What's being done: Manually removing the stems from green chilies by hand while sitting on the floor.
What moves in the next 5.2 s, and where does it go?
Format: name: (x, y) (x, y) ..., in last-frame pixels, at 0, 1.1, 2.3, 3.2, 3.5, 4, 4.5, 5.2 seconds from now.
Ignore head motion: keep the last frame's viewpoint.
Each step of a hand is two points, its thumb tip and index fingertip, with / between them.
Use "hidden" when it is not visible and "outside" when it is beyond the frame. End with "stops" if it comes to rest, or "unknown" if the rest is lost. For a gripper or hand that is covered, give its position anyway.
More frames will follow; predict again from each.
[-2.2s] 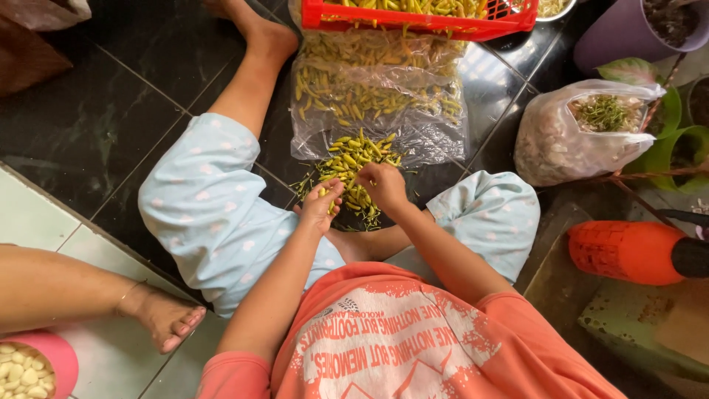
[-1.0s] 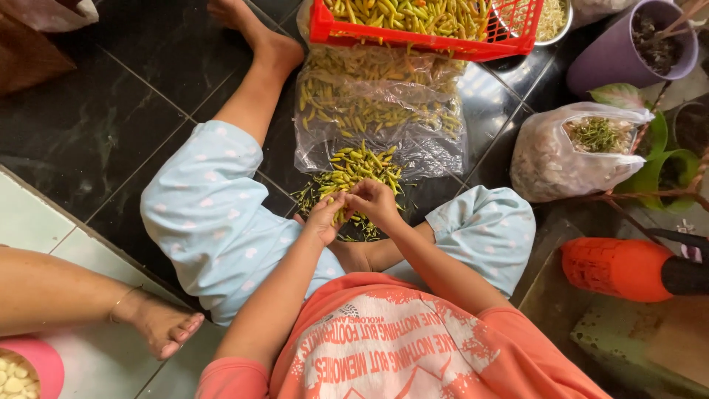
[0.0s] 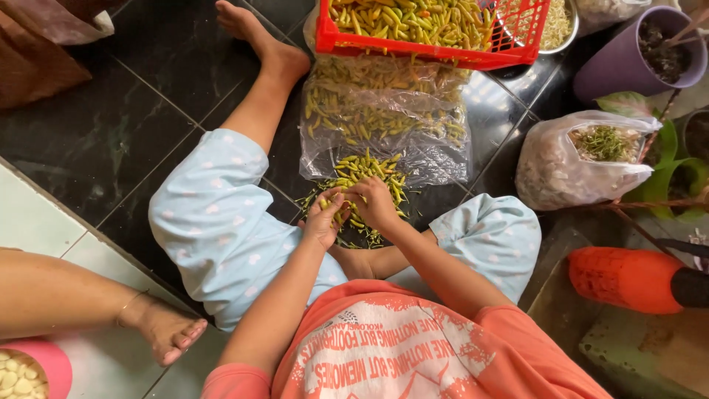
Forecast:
handful of green chilies: hidden hidden (358, 213) (354, 207) (343, 207) (341, 205) (349, 215) (332, 202)
left hand: (341, 193)/(339, 189) (389, 43)/(394, 43) (366, 214)/(366, 208) (361, 207)/(360, 204) (351, 206)/(351, 202) (350, 199)/(348, 197) (359, 211)/(360, 208) (342, 193)/(338, 193)
right hand: (344, 193)/(347, 193) (408, 199)/(405, 197) (387, 189)/(387, 192) (363, 205)/(365, 204) (381, 193)/(379, 186) (356, 202)/(357, 187) (354, 208)/(356, 205) (372, 159)/(366, 152)

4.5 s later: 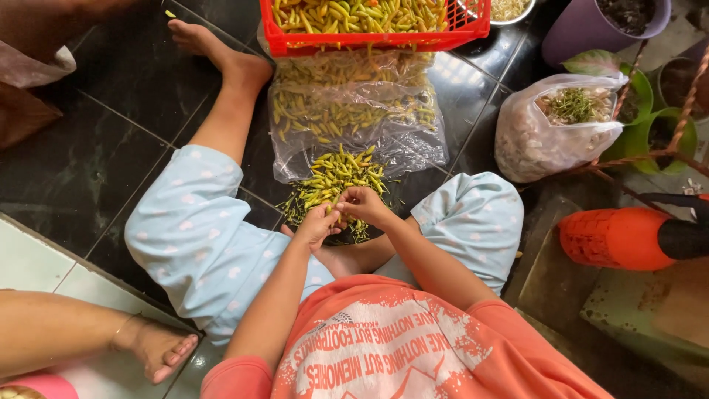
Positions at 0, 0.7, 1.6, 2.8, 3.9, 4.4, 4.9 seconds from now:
handful of green chilies: (332, 215) (314, 205) (318, 203) (321, 209) (321, 209) (329, 216) (319, 208)
left hand: (341, 210)/(343, 207) (323, 194)/(320, 195) (321, 189)/(319, 192) (333, 198)/(328, 196) (329, 197)/(323, 194) (340, 202)/(338, 205) (322, 191)/(319, 190)
right hand: (333, 208)/(336, 205) (348, 157)/(342, 150) (348, 214)/(351, 206) (357, 208)/(360, 202) (344, 190)/(350, 188) (338, 214)/(343, 214) (339, 217)/(345, 210)

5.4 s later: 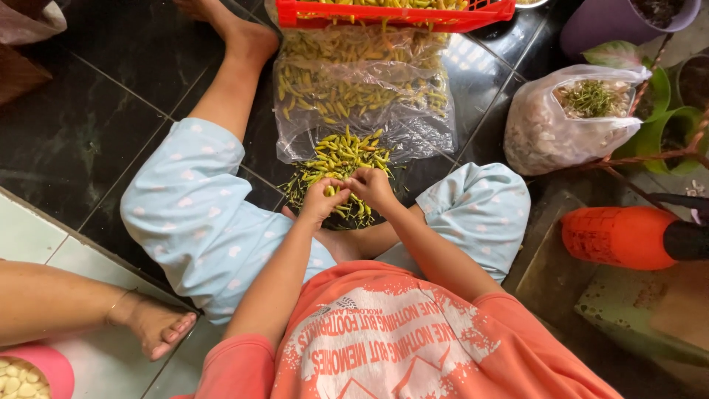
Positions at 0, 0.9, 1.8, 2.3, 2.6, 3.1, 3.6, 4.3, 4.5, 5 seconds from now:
handful of green chilies: (332, 191) (318, 192) (329, 199) (343, 189) (344, 170) (343, 187) outside hidden hidden hidden
left hand: (351, 192)/(343, 184) (331, 179)/(325, 177) (333, 172)/(329, 182) (354, 164)/(350, 163) (361, 163)/(359, 161) (350, 162)/(347, 160) outside (341, 149)/(287, 128) (362, 220)/(331, 198) (398, 237)/(361, 240)
right hand: (346, 180)/(348, 185) (340, 184)/(345, 180) (367, 171)/(358, 172) (353, 154)/(354, 152) (361, 157)/(362, 159) (366, 148)/(367, 149) (387, 139)/(383, 138) (408, 124)/(410, 115) (423, 109)/(407, 108) (387, 249)/(385, 236)

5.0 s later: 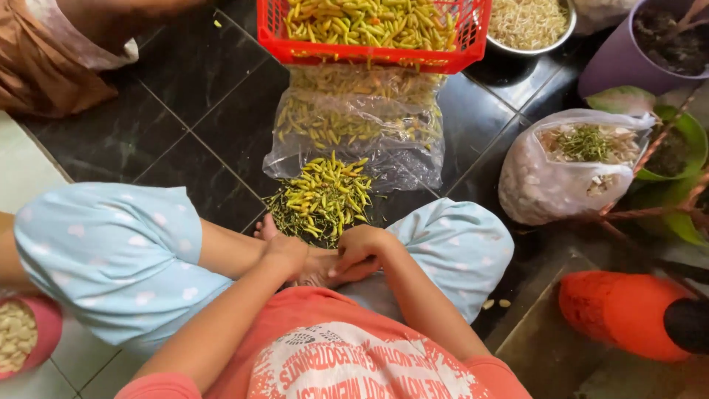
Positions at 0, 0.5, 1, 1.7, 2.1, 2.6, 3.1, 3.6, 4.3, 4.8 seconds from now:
handful of green chilies: hidden hidden hidden (311, 188) (322, 181) (314, 164) (312, 213) (314, 204) (296, 194) (309, 214)
left hand: (327, 260)/(301, 258) (291, 226)/(290, 231) (280, 181)/(280, 179) (312, 191)/(313, 182) (331, 189)/(326, 180) (317, 167)/(322, 159) (318, 208)/(319, 207) (321, 198)/(322, 200) (296, 188)/(302, 193) (308, 199)/(312, 203)
right hand: (332, 275)/(341, 264) (335, 212)/(352, 225) (290, 216)/(294, 208) (312, 189)/(318, 186) (326, 176)/(329, 175) (359, 172)/(353, 168) (352, 184)/(355, 177) (315, 197)/(320, 189) (312, 188)/(312, 192) (305, 199)/(308, 194)

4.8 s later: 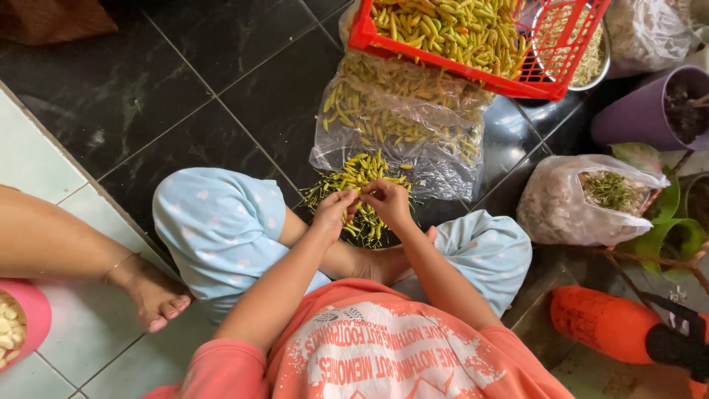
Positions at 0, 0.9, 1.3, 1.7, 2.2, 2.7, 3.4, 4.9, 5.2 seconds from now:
handful of green chilies: (351, 205) (340, 202) (347, 199) (349, 193) (330, 191) (343, 185) stops
left hand: (354, 191)/(352, 193) (345, 186)/(342, 189) (354, 187)/(353, 186) (364, 191)/(365, 187) (325, 178)/(331, 172) (353, 179)/(351, 178) (356, 180)/(352, 177) (352, 176)/(354, 176) (337, 164)/(343, 176)
right hand: (360, 194)/(364, 190) (375, 179)/(376, 182) (368, 183)/(373, 181) (362, 186)/(366, 184) (353, 184)/(353, 176) (359, 181)/(358, 176) (361, 184)/(358, 180) (361, 182)/(361, 186) (386, 167)/(387, 164)

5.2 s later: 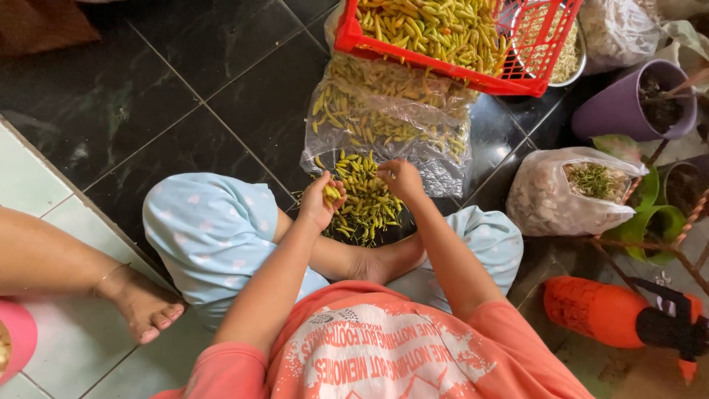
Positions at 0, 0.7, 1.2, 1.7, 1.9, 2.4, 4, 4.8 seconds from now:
left hand: (328, 171)/(334, 183) (349, 184)/(345, 184) (360, 185)/(349, 169) outside (380, 186)/(376, 161) (131, 199)/(165, 151) (208, 191)/(162, 191) (315, 147)/(250, 144)
right hand: (376, 172)/(377, 169) (355, 184)/(353, 180) (392, 197)/(396, 181) (408, 186)/(410, 191) (393, 196)/(396, 197) (406, 207)/(389, 228) (374, 222)/(379, 219) (412, 228)/(435, 227)

